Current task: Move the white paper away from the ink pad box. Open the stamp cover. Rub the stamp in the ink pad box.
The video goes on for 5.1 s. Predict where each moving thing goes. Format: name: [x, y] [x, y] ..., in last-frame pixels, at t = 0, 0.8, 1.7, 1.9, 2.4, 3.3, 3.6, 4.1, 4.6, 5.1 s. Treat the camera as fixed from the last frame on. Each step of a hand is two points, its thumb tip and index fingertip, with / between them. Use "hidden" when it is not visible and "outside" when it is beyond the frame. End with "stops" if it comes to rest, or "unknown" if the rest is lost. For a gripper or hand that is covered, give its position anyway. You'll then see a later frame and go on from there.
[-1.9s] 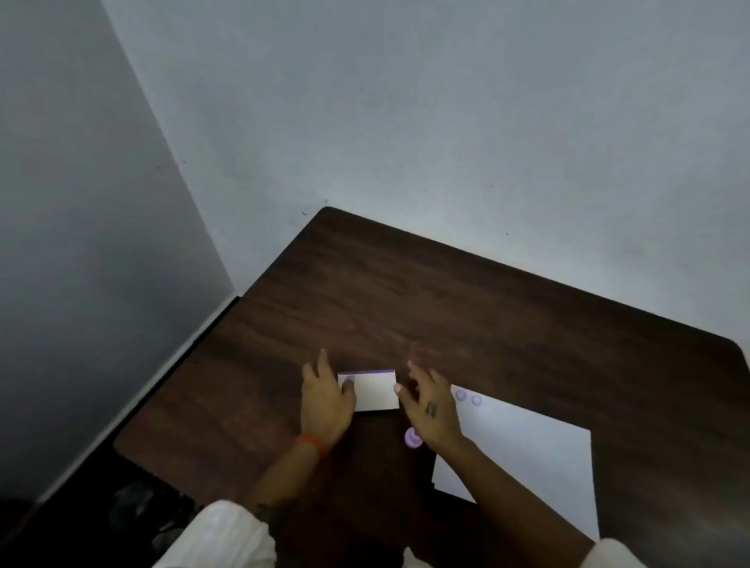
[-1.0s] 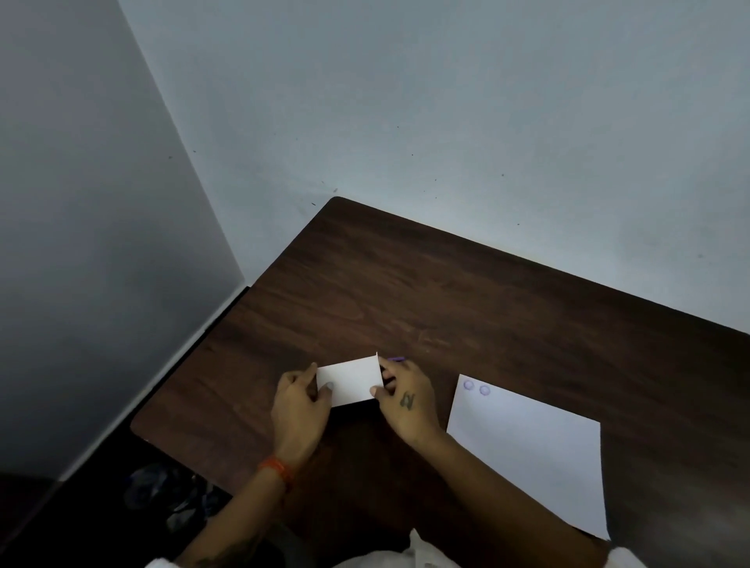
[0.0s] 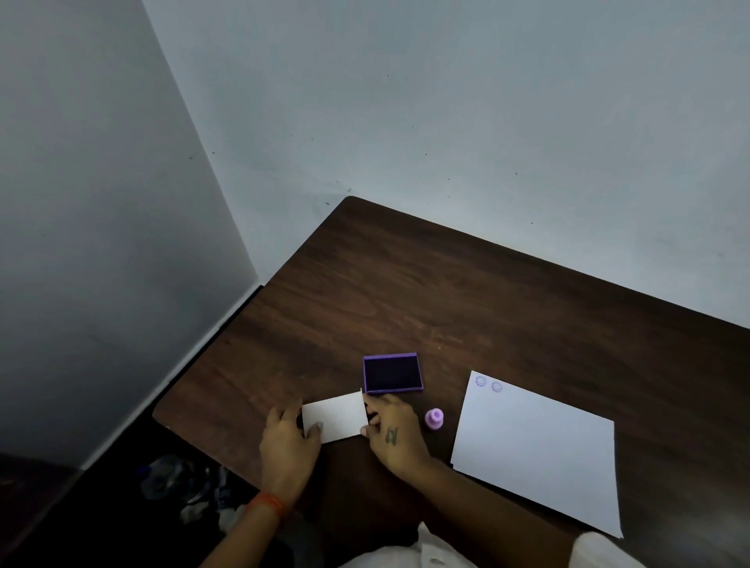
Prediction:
small lilac stamp: [435, 417] [432, 420] [448, 405] [446, 404] [465, 393] [459, 387] [446, 379] [392, 366] [378, 376] [379, 367]
round lilac stamp cover: [434, 423] hidden [437, 409] [435, 407] [429, 417] [425, 432] stops
left hand: [319, 422]/[300, 397] [423, 423]/[420, 371] [444, 419]/[442, 405] [442, 417]/[439, 403] [435, 430]/[437, 404] [400, 400]/[397, 369] [377, 394]/[363, 346] [380, 394]/[368, 347] stops
right hand: [363, 427]/[359, 388] [425, 402]/[436, 382] [442, 400]/[440, 397] [442, 399]/[441, 393] [467, 398]/[461, 392] [465, 399]/[454, 381] [450, 386]/[441, 371] [392, 367]/[388, 359] [379, 372]/[371, 357] [387, 363]/[379, 363]

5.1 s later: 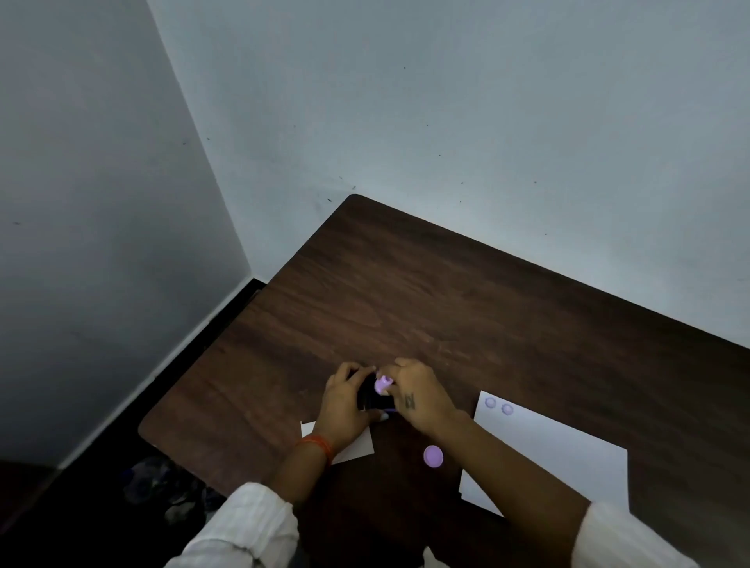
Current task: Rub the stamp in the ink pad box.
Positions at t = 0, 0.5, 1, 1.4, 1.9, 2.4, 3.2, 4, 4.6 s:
small lilac stamp: [384, 384] [378, 386] [386, 388] [382, 395] [389, 390] [395, 391] [398, 382] [403, 396] [411, 381]
right hand: [394, 381]/[385, 379] [384, 392]/[372, 365] [390, 383]/[386, 386] [386, 393]/[378, 379] [391, 344]/[376, 347] [399, 388]/[392, 378] [405, 381]/[398, 369] [407, 392]/[399, 379] [416, 381]/[410, 376]

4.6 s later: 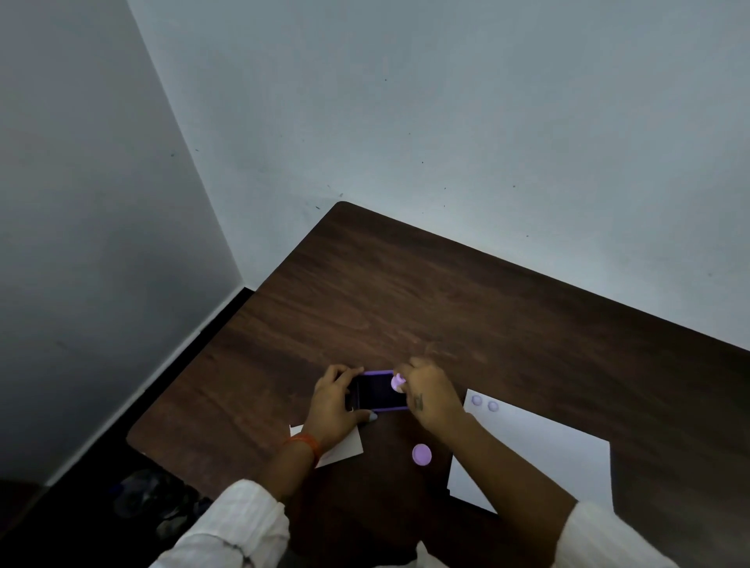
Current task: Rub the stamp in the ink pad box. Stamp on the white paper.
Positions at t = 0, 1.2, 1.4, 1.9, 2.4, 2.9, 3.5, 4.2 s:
small lilac stamp: [398, 382] [398, 393] [397, 395] [441, 376] [543, 422] [545, 413] [509, 410] [505, 411]
left hand: [374, 414]/[362, 364] [374, 413]/[361, 363] [374, 414]/[362, 364] [374, 413]/[360, 363] [435, 414]/[423, 365] [479, 436]/[477, 379] stops
right hand: [404, 381]/[398, 377] [402, 394]/[395, 378] [398, 385]/[395, 379] [434, 380]/[436, 368] [543, 426]/[530, 417] [539, 409]/[538, 405] [510, 412]/[509, 397] [505, 415]/[507, 398]

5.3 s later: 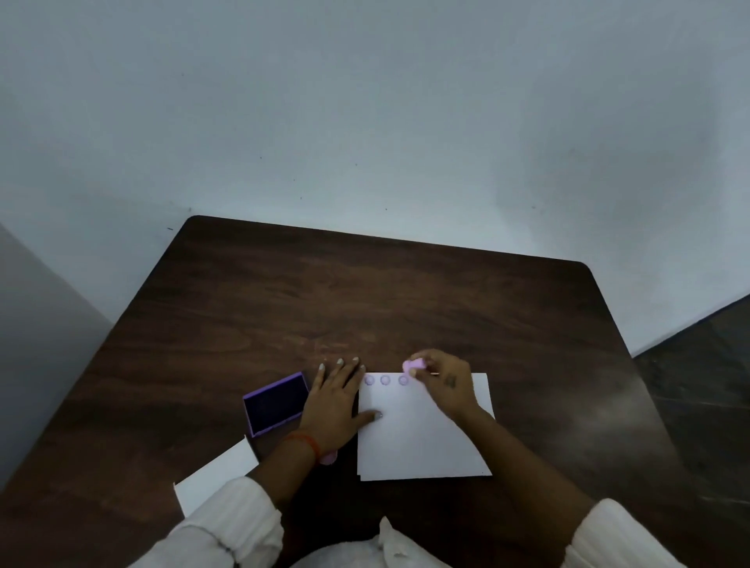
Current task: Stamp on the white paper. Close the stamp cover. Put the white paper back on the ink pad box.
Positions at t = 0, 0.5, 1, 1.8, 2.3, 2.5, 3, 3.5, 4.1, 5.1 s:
small lilac stamp: [414, 367] [415, 411] [404, 426] [348, 438] [345, 434] [343, 435] [346, 431] [346, 430] [334, 426] [326, 433]
round lilac stamp cover: [328, 457] [328, 457] [327, 452] [332, 441] stops
left hand: [379, 406]/[362, 358] [339, 452]/[323, 402] [337, 460]/[330, 437] [344, 447]/[346, 421] [340, 441]/[339, 423] [342, 444]/[337, 422] [341, 442]/[339, 422] [340, 438]/[338, 418] [317, 457]/[303, 412] [221, 517]/[173, 467]
right hand: [409, 366]/[407, 365] [414, 413]/[405, 410] [405, 426]/[395, 425] [340, 430]/[346, 421] [335, 427]/[338, 424] [335, 427]/[341, 412] [342, 424]/[341, 423] [331, 433]/[330, 425] [326, 423]/[332, 422] [246, 490]/[227, 427]

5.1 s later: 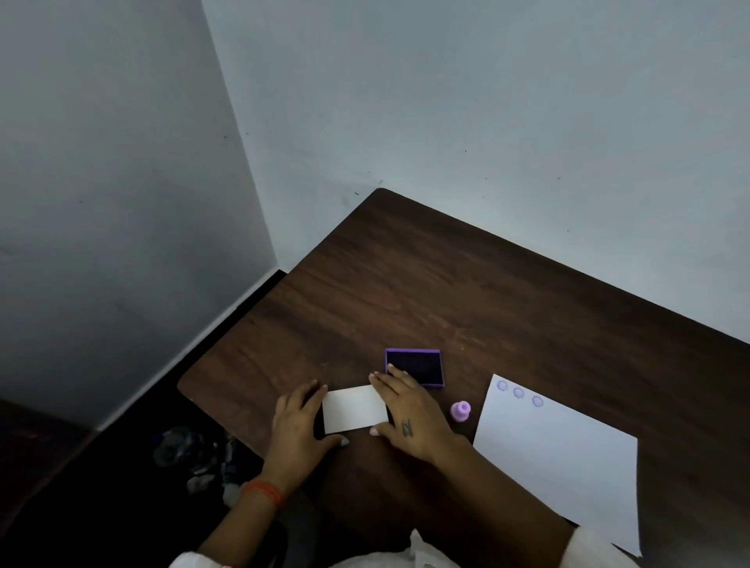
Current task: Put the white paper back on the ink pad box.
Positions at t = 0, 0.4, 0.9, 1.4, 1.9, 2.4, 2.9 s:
small white paper card: [355, 409] [359, 403] [411, 371] [416, 374] [414, 375] [413, 373] [414, 368]
left hand: [347, 434]/[324, 377] [348, 423]/[334, 375] [392, 389]/[378, 340] [399, 391]/[381, 347] [400, 393]/[382, 350] [388, 371]/[380, 359] [391, 369]/[384, 364]
right hand: [371, 423]/[371, 366] [377, 415]/[373, 367] [425, 393]/[435, 347] [428, 395]/[438, 351] [426, 395]/[436, 355] stops

